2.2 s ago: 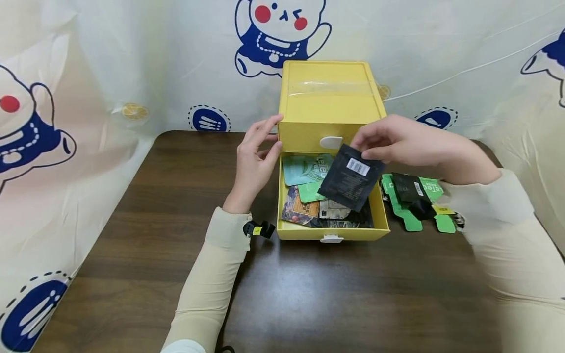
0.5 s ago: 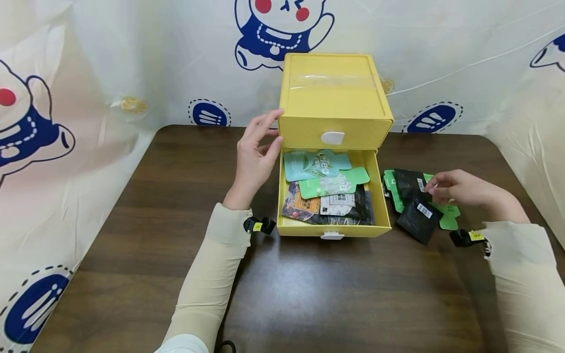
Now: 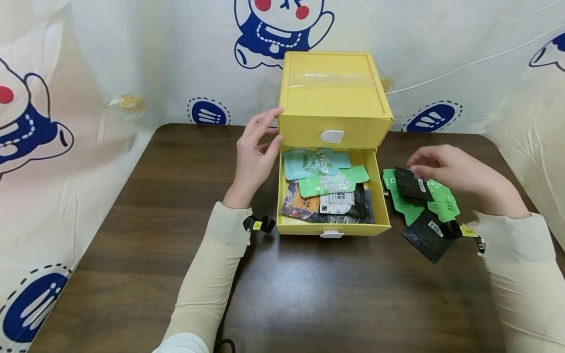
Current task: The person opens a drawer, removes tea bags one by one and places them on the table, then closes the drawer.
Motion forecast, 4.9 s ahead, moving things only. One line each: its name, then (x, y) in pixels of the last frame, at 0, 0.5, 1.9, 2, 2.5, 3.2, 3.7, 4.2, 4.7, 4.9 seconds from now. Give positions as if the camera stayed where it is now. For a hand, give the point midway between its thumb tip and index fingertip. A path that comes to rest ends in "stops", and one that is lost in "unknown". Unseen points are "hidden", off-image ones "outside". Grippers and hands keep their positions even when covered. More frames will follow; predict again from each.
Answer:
light blue tea pouch: (317, 163) (317, 163) (316, 183) (316, 184) (317, 190) (320, 190) (332, 184) (367, 180) (413, 180) (419, 184)
right hand: (402, 169) (334, 166) (304, 179) (304, 178) (311, 171) (313, 172) (326, 166) (363, 162) (411, 168) (419, 174)

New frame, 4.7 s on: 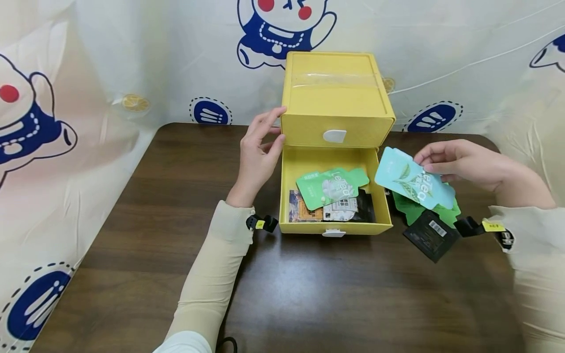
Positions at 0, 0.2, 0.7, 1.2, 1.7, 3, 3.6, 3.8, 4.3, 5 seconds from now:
light blue tea pouch: (414, 179) (420, 184) (421, 196) (407, 195) stops
green tea pouch with white flower: (332, 187) (332, 187) (332, 187) (332, 187) (332, 187) (328, 191) (328, 192) (329, 194) (332, 200) (335, 202)
right hand: (412, 168) (420, 174) (424, 186) (420, 180) (395, 151) (298, 184) (300, 189) (301, 189) (304, 188) (310, 179)

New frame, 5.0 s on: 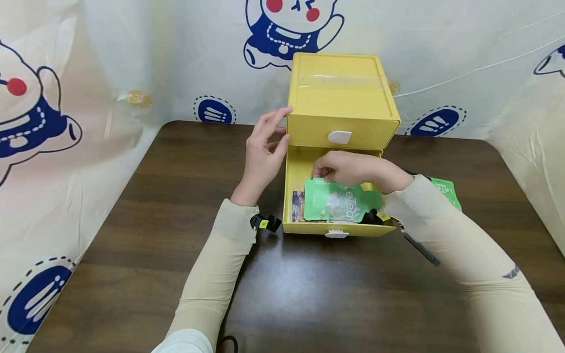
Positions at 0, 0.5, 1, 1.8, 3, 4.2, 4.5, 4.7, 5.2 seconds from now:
green tea pouch with white flower: (341, 202) (341, 193) (344, 186) (400, 179) (439, 203) (439, 211) stops
right hand: (314, 179) (316, 168) (323, 161) (393, 148) (443, 187) (430, 168) (406, 155) (384, 149) (310, 160)

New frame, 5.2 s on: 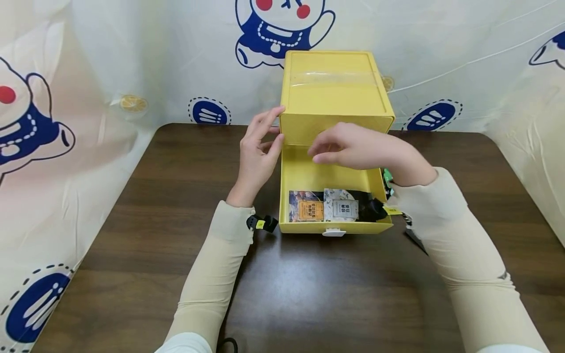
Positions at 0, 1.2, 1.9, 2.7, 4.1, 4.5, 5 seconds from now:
dark tea bag with orange label: (310, 208) (310, 207) (307, 202) (326, 180) (438, 187) (429, 186) (426, 188)
right hand: (305, 159) (287, 191) (286, 181) (309, 154) (443, 165) (438, 171) (434, 175)

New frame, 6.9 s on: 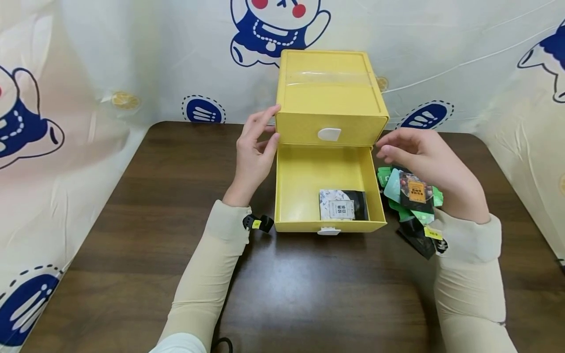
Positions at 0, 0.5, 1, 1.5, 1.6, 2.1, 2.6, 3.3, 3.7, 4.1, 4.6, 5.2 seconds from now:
white and black floral tea bag: (342, 206) (342, 206) (342, 206) (342, 206) (341, 205) (343, 205) (335, 203) (338, 191) (355, 175) (389, 163) (420, 184) (425, 196)
right hand: (373, 150) (335, 154) (315, 170) (314, 189) (315, 189) (318, 191) (314, 184) (323, 166) (349, 147) (397, 134) (434, 160) (432, 179)

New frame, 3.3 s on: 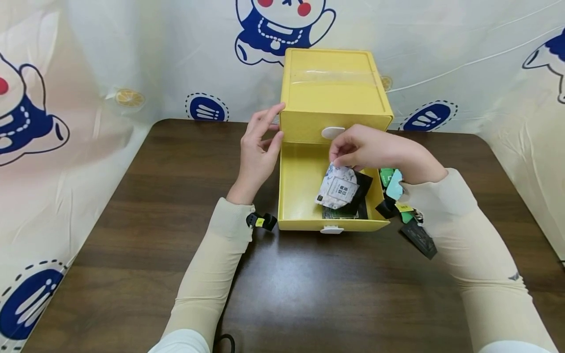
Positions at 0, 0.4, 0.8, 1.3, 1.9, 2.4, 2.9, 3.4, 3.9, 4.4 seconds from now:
white and black floral tea bag: (343, 189) (361, 173) (396, 161) (426, 183) (430, 195) (429, 215) (429, 215) (429, 215) hidden hidden
right hand: (327, 164) (353, 146) (402, 134) (437, 160) (435, 179) (435, 171) (407, 154) (363, 152) (328, 171) (317, 176)

